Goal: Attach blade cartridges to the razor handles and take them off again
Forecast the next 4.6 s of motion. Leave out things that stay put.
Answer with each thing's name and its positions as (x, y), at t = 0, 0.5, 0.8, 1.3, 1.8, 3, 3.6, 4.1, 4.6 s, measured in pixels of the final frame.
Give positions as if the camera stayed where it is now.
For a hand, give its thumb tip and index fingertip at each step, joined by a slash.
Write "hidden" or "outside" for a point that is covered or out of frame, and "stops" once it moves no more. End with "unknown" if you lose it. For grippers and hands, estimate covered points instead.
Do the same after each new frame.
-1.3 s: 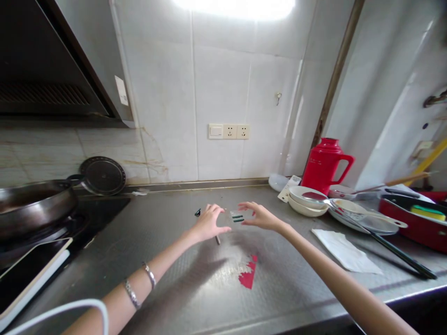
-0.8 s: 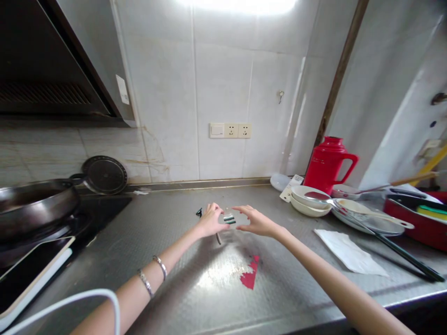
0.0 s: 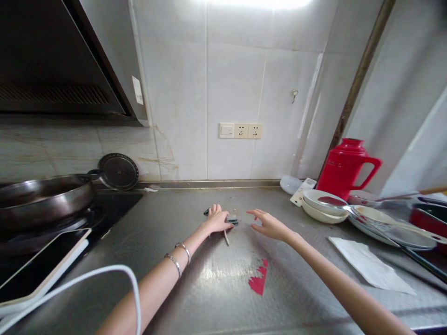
left hand: (234, 227)/(228, 218) (224, 220)/(221, 213) (201, 219)/(202, 220) (212, 226)/(207, 229) (211, 227)/(207, 228) (178, 216)/(178, 221) (178, 217)/(178, 222) (194, 215)/(191, 219) (212, 219)/(208, 220)
right hand: (253, 226)/(246, 213) (247, 222)/(241, 215) (236, 216)/(239, 218) (224, 229)/(229, 236) (224, 231)/(226, 236) (259, 216)/(262, 223) stops

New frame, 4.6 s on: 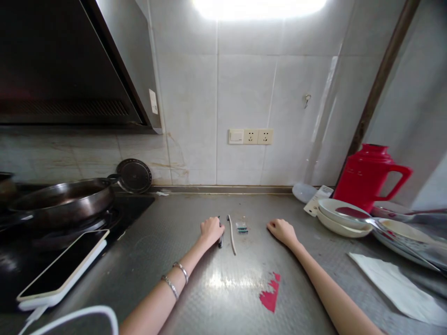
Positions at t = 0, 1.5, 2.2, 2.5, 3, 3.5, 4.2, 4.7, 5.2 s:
black and silver razor handle: (220, 234) (211, 226) (212, 224) (211, 215) (216, 215) (218, 217) (224, 197) stops
white toothbrush: (232, 234) (232, 234) (232, 234) (232, 234) (232, 234) (230, 223) (246, 184) (245, 191) (243, 191)
left hand: (221, 226)/(218, 226) (214, 214)/(216, 222) (215, 211)/(218, 219) (213, 209)/(218, 208) (221, 212)/(221, 207) (224, 214)/(223, 210) (229, 203)/(226, 199) (233, 205)/(231, 201) (232, 206)/(231, 203)
right hand: (270, 224)/(273, 232) (270, 224)/(273, 232) (270, 224)/(273, 232) (270, 224)/(274, 232) (239, 229)/(243, 234) (228, 238)/(227, 238) (256, 190)/(249, 190) (256, 194)/(250, 191) (255, 194)/(248, 191)

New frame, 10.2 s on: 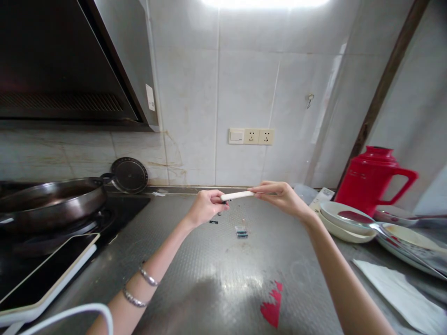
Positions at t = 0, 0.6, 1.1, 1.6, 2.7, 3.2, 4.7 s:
black and silver razor handle: (222, 206) (224, 204) (222, 207) (224, 205) (218, 204) (219, 205) (219, 197)
white toothbrush: (242, 195) (243, 192) (241, 196) (247, 192) (252, 173) (242, 202) (232, 206)
left hand: (229, 209)/(228, 204) (229, 210)/(229, 205) (230, 210)/(230, 205) (231, 209)/(230, 205) (225, 196)/(223, 197) (225, 197)/(226, 200) (222, 196)/(222, 200)
right hand: (258, 195)/(249, 190) (257, 194)/(248, 190) (257, 197)/(248, 192) (259, 194)/(251, 191) (257, 182)/(253, 176) (245, 213)/(238, 205) (233, 219)/(233, 206)

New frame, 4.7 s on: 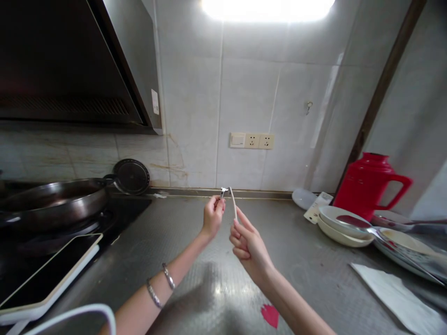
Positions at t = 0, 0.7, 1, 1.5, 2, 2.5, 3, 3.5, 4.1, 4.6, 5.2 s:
white toothbrush: (235, 208) (235, 200) (234, 204) (233, 203) (231, 212) (236, 209) (238, 206) (231, 213) (238, 206) (237, 211) (252, 184)
right hand: (236, 221)/(236, 208) (233, 215)/(233, 203) (234, 218)/(233, 205) (231, 219)/(231, 206) (232, 224)/(231, 211) (235, 223)/(236, 210) (236, 223)/(238, 210) (231, 227)/(232, 214) (235, 222)/(237, 208) (235, 229)/(236, 215) (258, 181)/(261, 195)

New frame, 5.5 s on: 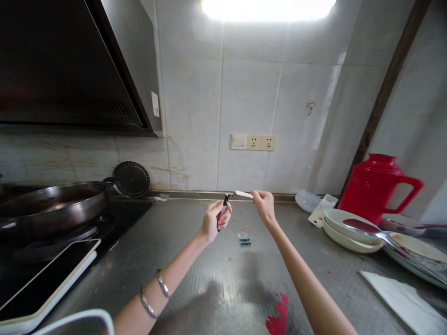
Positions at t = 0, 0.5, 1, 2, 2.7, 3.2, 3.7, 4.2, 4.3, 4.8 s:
black and silver razor handle: (222, 211) (228, 216) (230, 220) (225, 215) (220, 209) (227, 215) (226, 218) stops
white toothbrush: (247, 195) (246, 200) (246, 200) (247, 193) (253, 204) (256, 201) (245, 208) (247, 207) (255, 205) (243, 194)
left hand: (225, 202)/(230, 210) (231, 207)/(233, 217) (234, 212)/(231, 223) (228, 206)/(229, 214) (230, 206)/(218, 221) (238, 213)/(226, 227) (240, 215)/(228, 229) (240, 216)/(229, 230) (240, 215)/(227, 229) (235, 208)/(230, 220)
right hand: (254, 192)/(259, 202) (252, 193)/(257, 204) (250, 192)/(257, 204) (254, 190)/(263, 204) (259, 194)/(278, 205) (261, 190)/(280, 203) (255, 193)/(273, 204) (255, 193)/(272, 204) (261, 192)/(279, 204) (248, 202)/(244, 210)

